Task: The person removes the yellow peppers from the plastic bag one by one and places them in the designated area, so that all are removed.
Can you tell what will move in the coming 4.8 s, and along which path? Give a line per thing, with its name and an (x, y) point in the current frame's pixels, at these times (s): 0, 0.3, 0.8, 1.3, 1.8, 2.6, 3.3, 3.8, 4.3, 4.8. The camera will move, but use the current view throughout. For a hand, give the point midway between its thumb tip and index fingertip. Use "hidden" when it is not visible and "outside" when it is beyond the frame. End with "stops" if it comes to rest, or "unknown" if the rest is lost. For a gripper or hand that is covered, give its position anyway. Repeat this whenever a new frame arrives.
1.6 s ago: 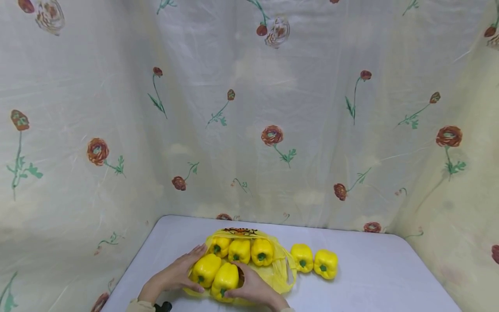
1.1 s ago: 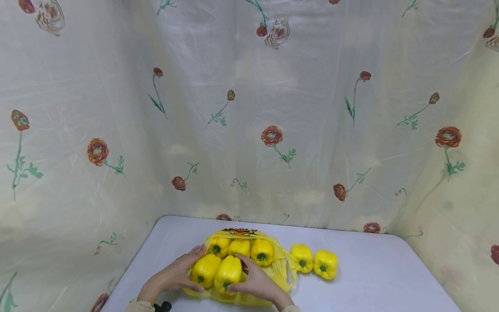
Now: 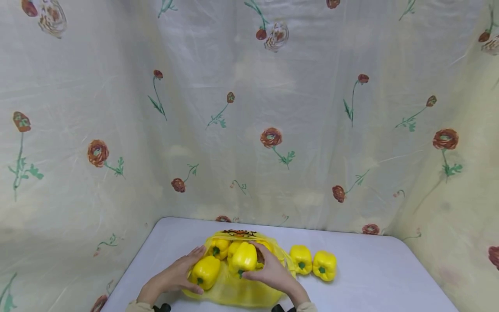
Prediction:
yellow bell pepper: (244, 259) (258, 251) (290, 240) (322, 240) (343, 248) (356, 264) (353, 274) stops
right hand: (251, 248) (263, 241) (295, 232) (325, 232) (347, 238) (358, 252) (355, 263) unknown

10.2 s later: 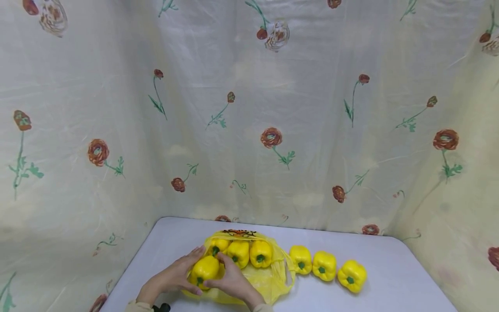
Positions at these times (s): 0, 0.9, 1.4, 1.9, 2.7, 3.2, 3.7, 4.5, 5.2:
yellow bell pepper: (205, 272) (205, 273) (206, 272) (208, 272) (214, 262) (221, 256) (233, 249) (278, 238) (309, 240)
right hand: (218, 259) (217, 262) (218, 261) (219, 261) (227, 252) (234, 246) (244, 240) (285, 230) (315, 233)

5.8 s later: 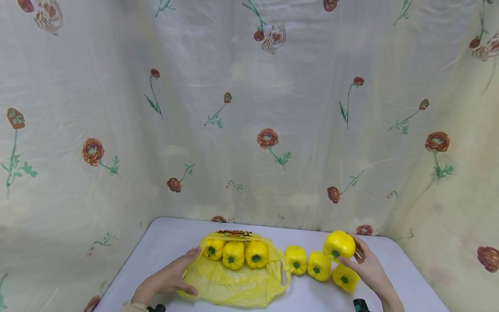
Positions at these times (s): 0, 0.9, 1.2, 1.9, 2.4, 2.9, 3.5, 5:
yellow bell pepper: (339, 246) (372, 263) (376, 268) (384, 281) (383, 284) stops
right hand: (343, 239) (374, 255) (379, 260) (388, 273) unknown

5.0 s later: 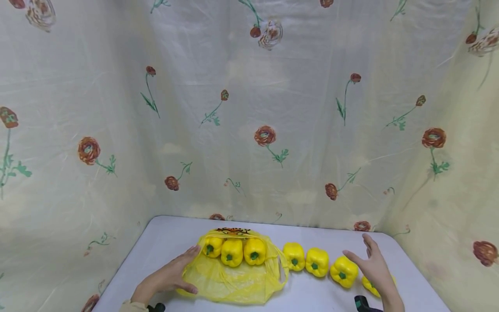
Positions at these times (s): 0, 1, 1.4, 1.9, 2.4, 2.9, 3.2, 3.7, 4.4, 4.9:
right hand: (353, 236) (287, 237) (277, 241) (272, 243) (269, 241) (263, 238) (262, 237) (260, 237) (258, 240) (257, 245)

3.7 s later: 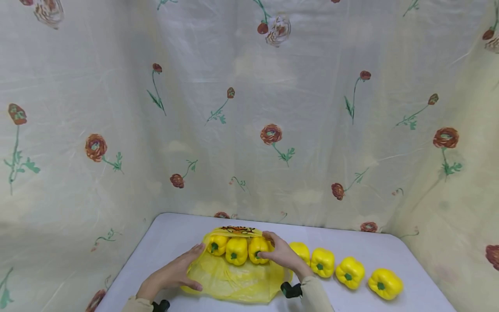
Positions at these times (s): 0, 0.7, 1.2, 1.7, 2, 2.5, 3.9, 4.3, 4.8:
yellow bell pepper: (259, 250) (258, 250) (257, 255) (257, 256) (258, 256) (258, 257) (262, 259) (266, 262) (274, 263)
right hand: (265, 236) (263, 239) (261, 244) (261, 245) (261, 245) (261, 246) (265, 248) (268, 250) (276, 251)

